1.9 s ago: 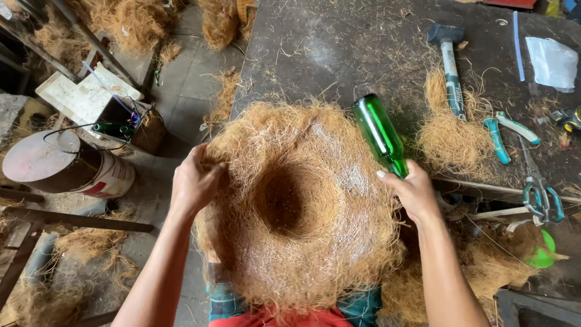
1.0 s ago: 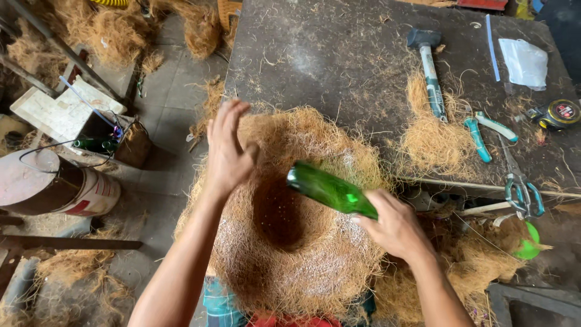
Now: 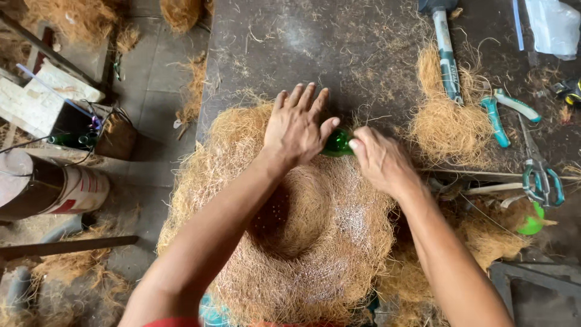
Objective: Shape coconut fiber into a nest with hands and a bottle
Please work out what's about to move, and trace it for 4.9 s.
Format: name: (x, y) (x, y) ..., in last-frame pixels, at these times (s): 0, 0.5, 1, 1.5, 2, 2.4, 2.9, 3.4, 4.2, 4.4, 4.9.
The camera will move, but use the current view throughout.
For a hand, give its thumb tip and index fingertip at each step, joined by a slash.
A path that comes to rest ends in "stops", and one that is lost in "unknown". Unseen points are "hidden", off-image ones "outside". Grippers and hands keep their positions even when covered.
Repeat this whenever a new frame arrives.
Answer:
green glass bottle: (332, 141) (335, 132) (334, 136) (338, 118) (338, 113) (353, 123) (373, 159) (382, 136) (347, 113) (373, 138) (390, 199)
left hand: (337, 124)/(324, 94) (349, 92)/(337, 61) (349, 103)/(338, 70) (354, 64)/(337, 43) (344, 45)/(333, 48) (351, 140)/(352, 108) (390, 147)/(382, 117) (421, 90)/(409, 61) (214, 180)/(194, 158) (229, 156)/(215, 131) (262, 132)/(274, 89)
right hand: (355, 145)/(352, 142) (363, 122)/(363, 138) (361, 130)/(360, 145) (363, 105)/(371, 131) (360, 99)/(360, 125) (360, 151)/(374, 155) (384, 173)/(390, 181) (389, 162)/(400, 158) (359, 158)/(371, 151) (372, 188)/(387, 179) (397, 240)/(401, 234)

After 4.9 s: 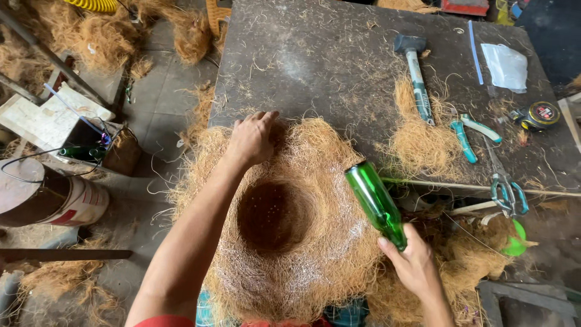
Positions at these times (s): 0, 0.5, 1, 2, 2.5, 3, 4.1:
green glass bottle: (376, 204) (326, 193) (340, 164) (345, 155) (349, 143) (348, 139) (376, 171)
left hand: (264, 144)/(276, 108) (304, 205)/(310, 177) (347, 149)/(341, 120) (359, 123)/(352, 99) (362, 107)/(351, 93) (361, 89)/(352, 88) (397, 142)/(394, 118)
right hand: (382, 241)/(387, 238) (346, 213)/(349, 200) (360, 174)/(359, 173) (367, 152)/(364, 165) (373, 135)/(369, 158) (360, 145)/(365, 153) (391, 167)/(391, 193)

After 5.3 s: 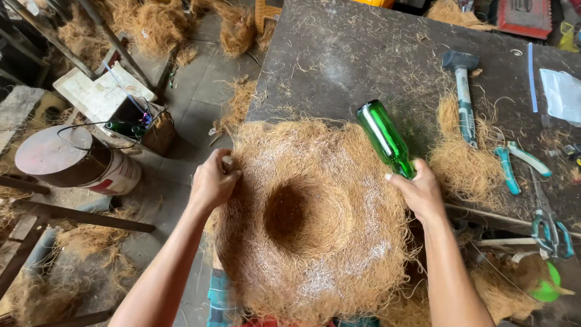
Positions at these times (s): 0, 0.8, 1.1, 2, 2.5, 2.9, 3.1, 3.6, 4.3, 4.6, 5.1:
green glass bottle: (386, 139) (345, 200) (336, 197) (360, 155) (361, 151) (368, 142) (383, 150) (389, 179) (329, 182) (330, 159) (332, 146)
left hand: (243, 174)/(233, 154) (265, 142)/(264, 109) (323, 214)/(324, 181) (378, 118)/(373, 93) (379, 109)/(373, 87) (374, 100)/(373, 85) (360, 157)/(378, 124) (394, 171)/(388, 142) (325, 184)/(317, 157) (340, 134)/(328, 109) (349, 115)/(337, 90)
right hand: (388, 182)/(402, 177) (369, 226)/(374, 209) (353, 217)/(357, 206) (387, 156)/(383, 172) (390, 146)/(391, 177) (388, 150)/(392, 159) (395, 174)/(400, 181) (405, 188)/(401, 196) (339, 200)/(348, 186) (343, 165)/(351, 163) (351, 146)/(357, 157)

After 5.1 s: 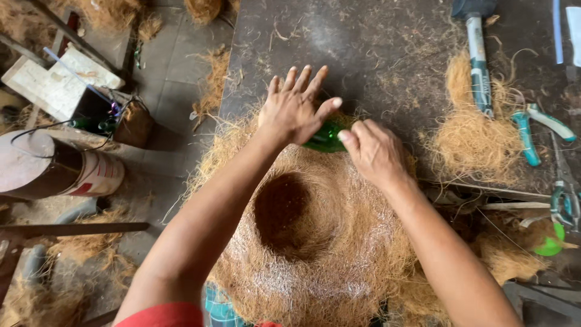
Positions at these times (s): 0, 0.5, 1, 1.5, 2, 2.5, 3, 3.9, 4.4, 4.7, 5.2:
green glass bottle: (323, 136) (320, 126) (372, 162) (339, 198) (309, 259) (301, 253) (293, 268) (329, 253) (333, 246) (335, 245) (344, 234)
left hand: (341, 100)/(325, 66) (322, 61)/(318, 57) (290, 159)/(295, 128) (307, 157)/(314, 125) (307, 156)/(315, 124) (308, 158)/(314, 124) (308, 157)/(314, 123) stops
right hand: (346, 134)/(354, 144) (347, 122)/(359, 134) (404, 161)/(426, 142) (349, 217)/(344, 192) (313, 284)/(310, 261) (302, 286)/(302, 258) (296, 290)/(295, 263) (339, 278)/(334, 247) (344, 276)/(339, 242) (347, 266)/(339, 232) (355, 241)/(354, 218)

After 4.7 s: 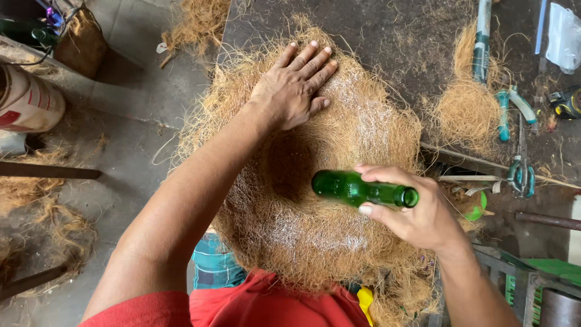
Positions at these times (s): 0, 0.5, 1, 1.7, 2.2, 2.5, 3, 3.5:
green glass bottle: (359, 189) (365, 180) (340, 151) (365, 151) (351, 157) (354, 158) (357, 173) (360, 187)
right hand: (367, 210)/(367, 176) (376, 187)/(379, 164) (349, 147)/(349, 130) (368, 149)/(373, 134) (361, 155)/(363, 138) (362, 158)/(365, 143) (362, 176)/(370, 160) (361, 201)/(371, 183)

